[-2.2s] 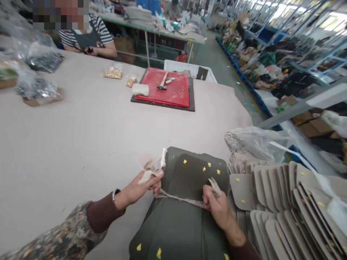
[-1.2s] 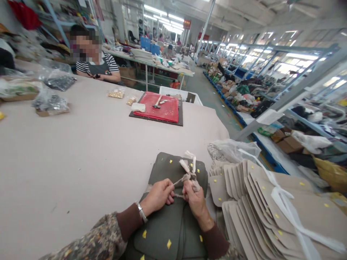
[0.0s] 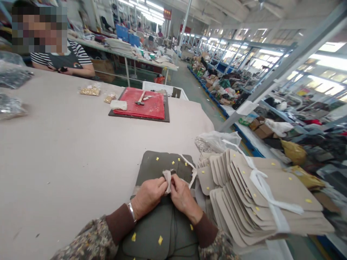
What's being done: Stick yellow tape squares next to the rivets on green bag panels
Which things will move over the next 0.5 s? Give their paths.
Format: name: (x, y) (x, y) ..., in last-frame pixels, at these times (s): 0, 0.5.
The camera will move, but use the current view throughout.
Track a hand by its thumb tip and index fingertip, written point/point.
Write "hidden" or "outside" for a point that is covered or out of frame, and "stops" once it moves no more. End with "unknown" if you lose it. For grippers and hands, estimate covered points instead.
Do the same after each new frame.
left hand: (164, 188)/(165, 194) (161, 184)/(158, 190)
right hand: (170, 185)/(165, 186) (168, 186)/(164, 193)

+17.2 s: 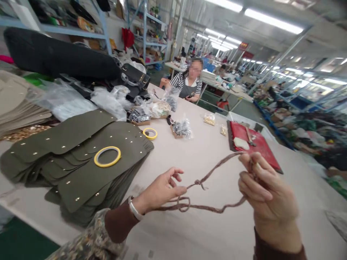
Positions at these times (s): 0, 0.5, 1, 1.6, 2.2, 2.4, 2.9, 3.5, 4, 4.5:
pinkish-brown knotted cord: (209, 188) (228, 214) (202, 209) (200, 228) (203, 231) (198, 239) (203, 233) (210, 239) (188, 223) (190, 226)
left hand: (186, 189)/(185, 174) (209, 191)/(208, 187) (205, 197)/(197, 208) (203, 213)/(195, 223) (205, 220)/(198, 228) (201, 218)/(190, 207) (218, 252)/(204, 239) (205, 250)/(194, 258) (197, 229)/(193, 244) (195, 233)/(189, 249)
right hand: (255, 166)/(250, 157) (309, 227)/(289, 209) (237, 219)/(238, 210) (208, 222)/(203, 216) (204, 235)/(199, 255) (211, 250)/outside (222, 239)/(213, 256) (236, 226)/(237, 253) (202, 233)/(200, 230) (203, 229)/(197, 232)

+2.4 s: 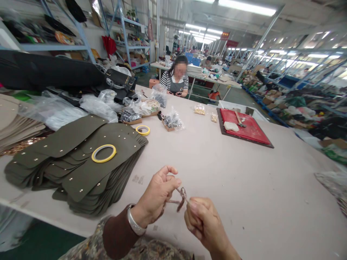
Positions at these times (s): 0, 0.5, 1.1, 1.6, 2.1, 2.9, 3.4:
pinkish-brown knotted cord: (182, 196) (185, 190) (191, 193) (175, 188) (177, 191) (169, 189) (168, 189)
left hand: (183, 180)/(176, 175) (195, 199)/(188, 196) (187, 201)/(180, 211) (181, 190)/(180, 203) (182, 194)/(178, 208) (176, 180)/(176, 188) (179, 179)/(177, 184)
right hand: (192, 201)/(200, 224) (199, 190)/(195, 205) (209, 178)/(212, 198) (187, 193)/(185, 192) (188, 191)/(184, 194) (183, 191)/(180, 196) (184, 187)/(181, 190)

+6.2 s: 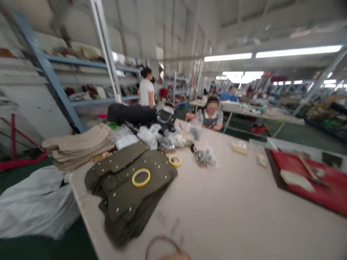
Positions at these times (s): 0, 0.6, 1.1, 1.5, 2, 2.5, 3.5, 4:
pinkish-brown knotted cord: hidden (188, 258) (185, 252) (187, 259) (185, 255) (188, 259) (186, 258) hidden

